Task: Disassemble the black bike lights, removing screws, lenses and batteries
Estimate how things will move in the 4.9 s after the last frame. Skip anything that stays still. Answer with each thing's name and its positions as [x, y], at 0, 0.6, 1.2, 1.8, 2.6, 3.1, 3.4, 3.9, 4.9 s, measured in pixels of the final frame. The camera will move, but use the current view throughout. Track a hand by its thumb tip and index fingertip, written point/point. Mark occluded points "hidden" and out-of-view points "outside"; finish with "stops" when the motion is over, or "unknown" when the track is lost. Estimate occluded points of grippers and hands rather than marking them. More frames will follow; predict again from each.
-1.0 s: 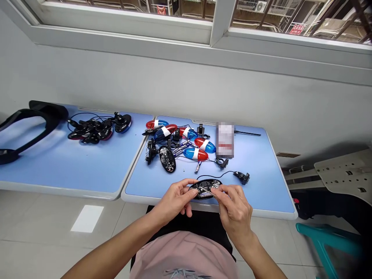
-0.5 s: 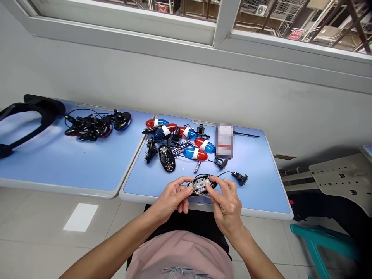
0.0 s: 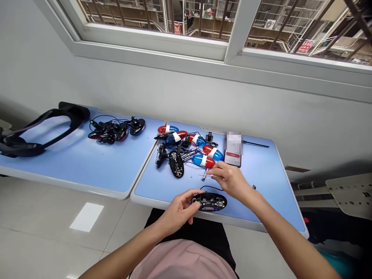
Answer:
black oval bike light base with wired switch: [209, 202] [211, 203] [216, 205] [216, 206] [215, 210] [215, 207] [214, 213] [209, 203] [205, 192]
small red-handled screwdriver: [229, 192] [243, 177] [252, 188] [233, 193] [212, 199] [211, 195] [214, 207] [213, 190] [217, 191]
purple and silver battery: [205, 174] [231, 188] [237, 193] [218, 202] hidden hidden hidden hidden [209, 192]
left hand: [202, 202]/[204, 193] [205, 200]/[206, 194] [210, 204]/[211, 196] [212, 205]/[215, 199] [210, 203]/[215, 201] [210, 197]/[215, 198] [207, 201]/[213, 199] [204, 201]/[214, 193] [204, 189]/[199, 177]
right hand: [214, 177]/[206, 175] [232, 181]/[226, 179] [234, 193]/[232, 190] [232, 202]/[224, 200] [217, 201]/[211, 200] [213, 199]/[207, 199] [214, 201]/[208, 204] [210, 200]/[212, 198] [207, 200]/[212, 197]

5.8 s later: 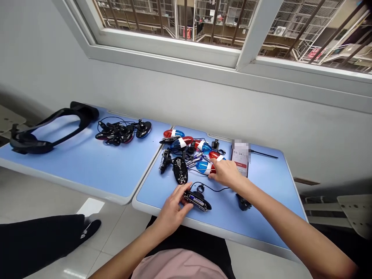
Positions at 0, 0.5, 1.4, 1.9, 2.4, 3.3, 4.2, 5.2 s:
black oval bike light base with wired switch: [197, 201] [199, 200] [206, 194] [207, 195] [210, 192] [218, 204] [207, 204] [205, 203]
red, white and blue oval lens cover: [208, 167] [207, 168] [222, 205] [210, 201] [210, 196] [223, 213] hidden hidden
left hand: [190, 203]/[193, 184] [191, 202]/[197, 188] [203, 199]/[206, 187] [199, 204]/[207, 187] [203, 200]/[203, 187] [210, 216]/[208, 203] [199, 211]/[205, 186] [203, 209]/[209, 194]
right hand: [210, 175]/[210, 163] [210, 175]/[209, 163] [227, 211]/[227, 199] [217, 206]/[215, 199] [220, 205]/[227, 190] [230, 217]/[226, 203] [222, 211]/[215, 211] [221, 173]/[223, 173]

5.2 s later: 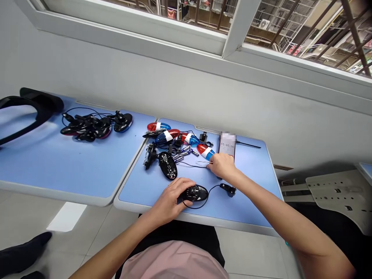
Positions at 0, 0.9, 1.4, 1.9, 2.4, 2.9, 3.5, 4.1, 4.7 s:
small red-handled screwdriver: hidden hidden hidden [215, 186] [217, 193] [216, 195] [220, 195] [220, 195] [215, 191]
right hand: [209, 164]/[211, 164] [211, 167]/[213, 169] [212, 170]/[211, 171] [208, 182]/[208, 186] [208, 190]/[205, 194] [209, 193]/[205, 190] [231, 198]/[221, 196] [240, 201]/[225, 199] [224, 191]/[224, 197]

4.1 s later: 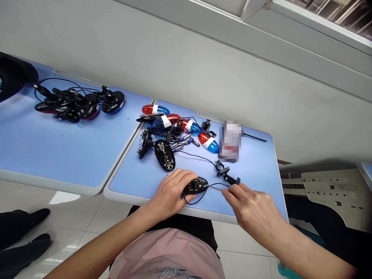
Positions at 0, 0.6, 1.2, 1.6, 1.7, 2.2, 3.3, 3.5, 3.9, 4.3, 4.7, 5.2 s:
small red-handled screwdriver: [222, 191] [217, 186] [215, 184] [218, 179] [218, 179] [219, 181] [225, 184] [226, 184] [228, 186] [227, 188] [225, 188] [223, 185]
right hand: [244, 199]/[227, 196] [227, 188]/[227, 193] [218, 178]/[223, 179] [230, 177]/[227, 183] [230, 176]/[227, 181] [231, 179]/[229, 181] [225, 183]/[218, 185] [223, 179]/[222, 182] [224, 186]/[224, 189] [221, 187]/[221, 189] [215, 187]/[218, 187] [214, 184]/[223, 191]

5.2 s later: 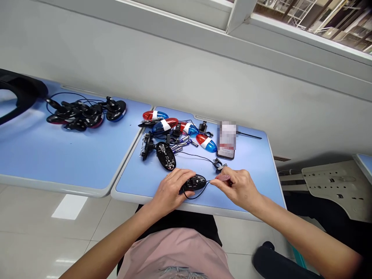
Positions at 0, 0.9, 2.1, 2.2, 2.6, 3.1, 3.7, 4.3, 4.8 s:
small red-handled screwdriver: [221, 179] [255, 182] [227, 174] [227, 175] [228, 175] [228, 176] hidden hidden [234, 204]
left hand: [195, 191]/[197, 176] [186, 189]/[190, 175] [193, 187]/[196, 173] [194, 187]/[196, 173] [194, 187]/[197, 173] [194, 187]/[199, 174] [188, 189]/[193, 170] [185, 186]/[185, 173] [189, 181]/[197, 176]
right hand: [213, 179]/[221, 185] [225, 174]/[227, 167] [231, 174]/[226, 172] [229, 174]/[224, 172] [222, 173]/[225, 174] [219, 169]/[234, 184] [231, 160]/[230, 160] [213, 156]/[212, 154] [210, 175]/[210, 179]

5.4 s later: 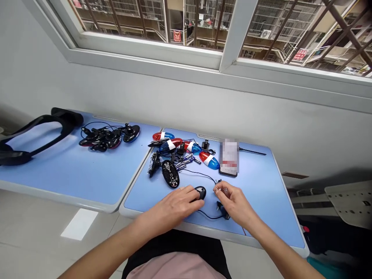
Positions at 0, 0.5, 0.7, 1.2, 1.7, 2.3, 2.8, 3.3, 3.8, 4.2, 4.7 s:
small red-handled screwdriver: [242, 227] hidden hidden hidden [229, 191] [227, 192] [227, 191] [227, 189] [227, 193] [222, 209] [222, 214]
left hand: [190, 201]/[204, 206] [194, 206]/[204, 202] [195, 205]/[205, 203] [195, 205]/[205, 203] [196, 208]/[205, 196] stops
right hand: [214, 190]/[214, 197] [210, 195]/[204, 195] [208, 193]/[203, 194] [213, 197]/[206, 190] [241, 183]/[228, 193] [233, 184]/[225, 196] [237, 178]/[227, 192] [238, 172]/[227, 187] [238, 178]/[227, 192] [223, 215]/[218, 212] [227, 221]/[223, 224]

